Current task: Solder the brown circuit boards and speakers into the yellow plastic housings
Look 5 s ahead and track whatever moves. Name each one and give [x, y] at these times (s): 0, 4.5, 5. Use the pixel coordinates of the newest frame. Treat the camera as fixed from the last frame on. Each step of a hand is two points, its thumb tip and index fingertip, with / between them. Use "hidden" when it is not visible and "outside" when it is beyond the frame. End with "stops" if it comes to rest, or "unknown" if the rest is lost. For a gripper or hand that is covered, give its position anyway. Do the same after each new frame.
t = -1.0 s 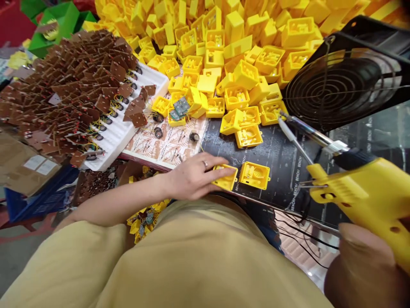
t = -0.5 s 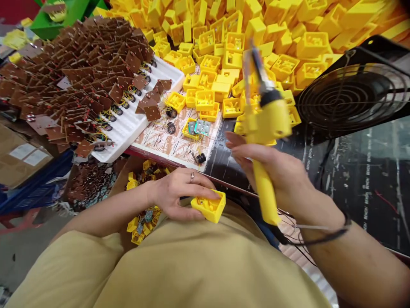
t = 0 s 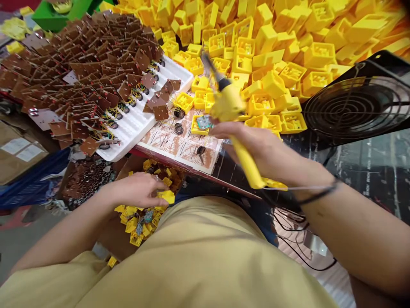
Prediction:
yellow soldering gun: [229, 104] [345, 197] [306, 196]
yellow plastic housing: [274, 184] [249, 165] [247, 165]
left hand: [168, 203]/[170, 197] [247, 150]/[240, 154] [244, 152]/[237, 155]
right hand: [228, 148]/[214, 136] [358, 214]/[394, 192] [330, 220]/[310, 214]

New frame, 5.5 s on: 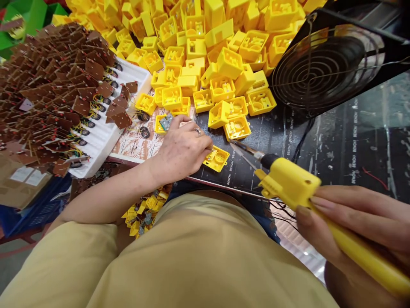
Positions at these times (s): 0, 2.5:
left hand: [209, 146]/[205, 152] [171, 113]/[187, 111]

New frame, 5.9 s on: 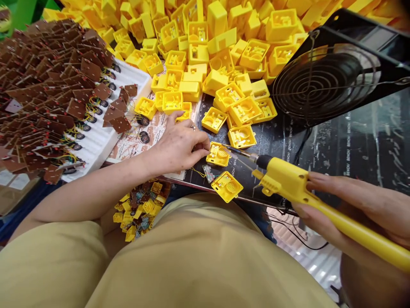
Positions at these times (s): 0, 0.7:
yellow soldering gun: [285, 180] [262, 185]
right hand: [294, 199]/[313, 174] [287, 211]/[278, 205]

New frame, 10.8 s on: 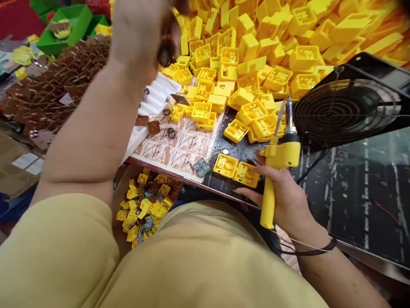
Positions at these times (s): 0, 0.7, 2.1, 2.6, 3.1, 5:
yellow soldering gun: [281, 155] [316, 134] [324, 205] [307, 204] [389, 192] [296, 219]
brown circuit board with speaker: [168, 44] [263, 156] hidden hidden hidden hidden
left hand: outside [220, 150]/[220, 152] [235, 164]/[235, 165] [237, 162]/[234, 166] [238, 162]/[234, 165] [237, 168]/[231, 171]
right hand: [240, 187]/[255, 172] [263, 161]/[272, 155] [331, 225]/[362, 200] [318, 226]/[333, 232] [338, 227]/[377, 187] [314, 251]/[319, 250]

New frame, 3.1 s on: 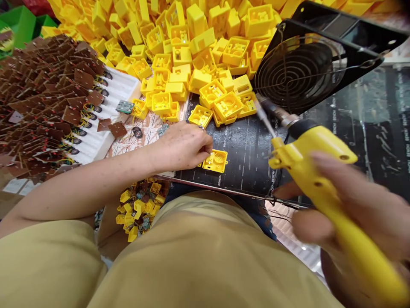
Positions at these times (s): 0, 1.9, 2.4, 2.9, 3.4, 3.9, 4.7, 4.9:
yellow soldering gun: [314, 158] [252, 199] [255, 165] [259, 130] [262, 94] [248, 127] [272, 132] [279, 135]
yellow plastic housing: [215, 161] [219, 161] [219, 161] [219, 161] [239, 134] [237, 151] [237, 155] [239, 157]
yellow plastic housing: hidden hidden hidden [198, 164] [150, 196] hidden hidden hidden
yellow plastic housing: [201, 116] [201, 116] [201, 116] [201, 116] [201, 116] [201, 116] [203, 118] [207, 124]
small green circuit board: [163, 130] [163, 130] [163, 130] [163, 130] [163, 130] [150, 149] [149, 108] [149, 99]
left hand: [203, 151]/[203, 154] [204, 157]/[199, 162] [204, 157]/[199, 161] [211, 173]/[219, 153] [149, 191]/[160, 193] [150, 156]/[153, 144] [200, 120]/[190, 107] [207, 134]/[202, 118]
right hand: [280, 202]/[300, 156] [266, 227]/[268, 226] unknown

